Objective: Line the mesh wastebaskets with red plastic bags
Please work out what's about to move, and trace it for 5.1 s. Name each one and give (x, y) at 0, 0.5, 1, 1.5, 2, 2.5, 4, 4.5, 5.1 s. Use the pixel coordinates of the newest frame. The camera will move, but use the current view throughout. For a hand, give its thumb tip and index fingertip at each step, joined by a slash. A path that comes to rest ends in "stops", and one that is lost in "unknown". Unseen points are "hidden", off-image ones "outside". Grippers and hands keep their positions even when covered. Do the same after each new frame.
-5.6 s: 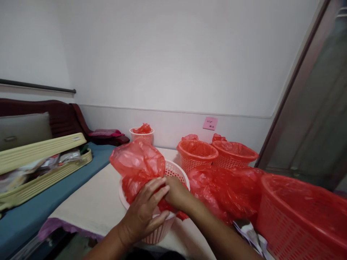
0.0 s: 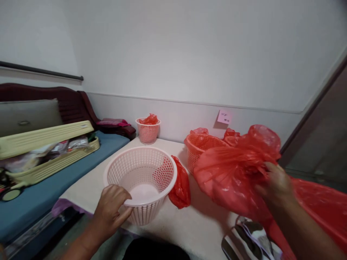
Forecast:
pale pink mesh wastebasket: (142, 184) (130, 192) (131, 194) (134, 192) (135, 187) stops
puffy red plastic bag: (239, 173) (163, 141) (152, 153) (142, 164) (142, 170) (144, 173) (144, 177) (146, 183) (147, 182)
left hand: (131, 202)/(131, 203) (131, 203)/(131, 202) (134, 204)/(131, 192) (136, 204)/(131, 202) (133, 184)/(129, 181) (140, 174)/(137, 178) unknown
right hand: (255, 163)/(259, 167) (188, 114)/(192, 114) unknown

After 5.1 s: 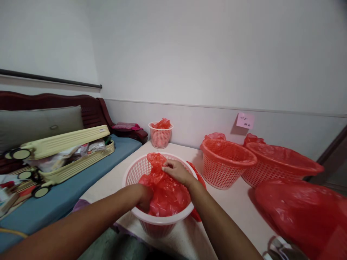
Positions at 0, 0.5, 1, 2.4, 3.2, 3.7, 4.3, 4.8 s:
pale pink mesh wastebasket: (160, 195) (160, 195) (160, 195) (163, 197) (166, 189) (161, 183) (145, 174) (169, 170)
puffy red plastic bag: (164, 189) (161, 191) (168, 195) (162, 183) (162, 183) (154, 171) (135, 167) (168, 162)
right hand: (164, 168)/(166, 171) (163, 180)/(160, 177) (174, 185)/(174, 185) (184, 164)/(179, 162) (204, 216)/(203, 211) (206, 217)/(203, 212) stops

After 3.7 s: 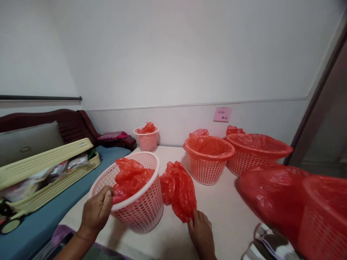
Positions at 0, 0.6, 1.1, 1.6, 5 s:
pale pink mesh wastebasket: (133, 194) (115, 187) (141, 178) (136, 193) (130, 152)
puffy red plastic bag: (130, 181) (109, 181) (144, 170) (131, 142) (131, 142)
left hand: (110, 192)/(112, 198) (135, 195)/(130, 201) (136, 193)/(137, 198) (124, 221)/(127, 213) (129, 151)/(127, 151)

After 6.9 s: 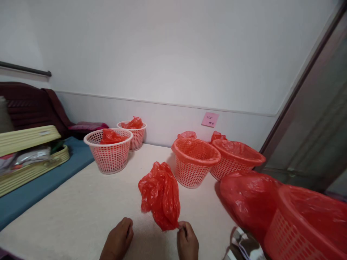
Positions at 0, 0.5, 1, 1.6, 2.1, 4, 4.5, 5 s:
crumpled red plastic bag: (160, 195) (160, 194) (156, 184) (151, 171) (153, 166) stops
mesh wastebasket with red liner: (195, 162) (195, 162) (195, 162) (195, 162) (195, 162) hidden hidden (171, 217)
right hand: (182, 227)/(178, 227) (183, 227)/(185, 220) (162, 211)/(163, 203) (156, 196)/(157, 190) (157, 213)/(154, 206) unknown

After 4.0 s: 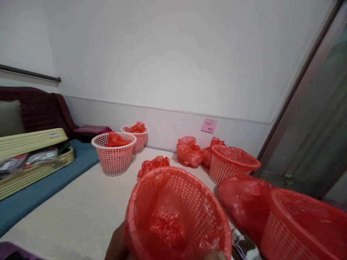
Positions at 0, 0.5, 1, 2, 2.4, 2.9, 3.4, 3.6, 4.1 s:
mesh wastebasket with red liner: hidden hidden (174, 217) (172, 224) (171, 226) (171, 225) (171, 224) (172, 224) (174, 224)

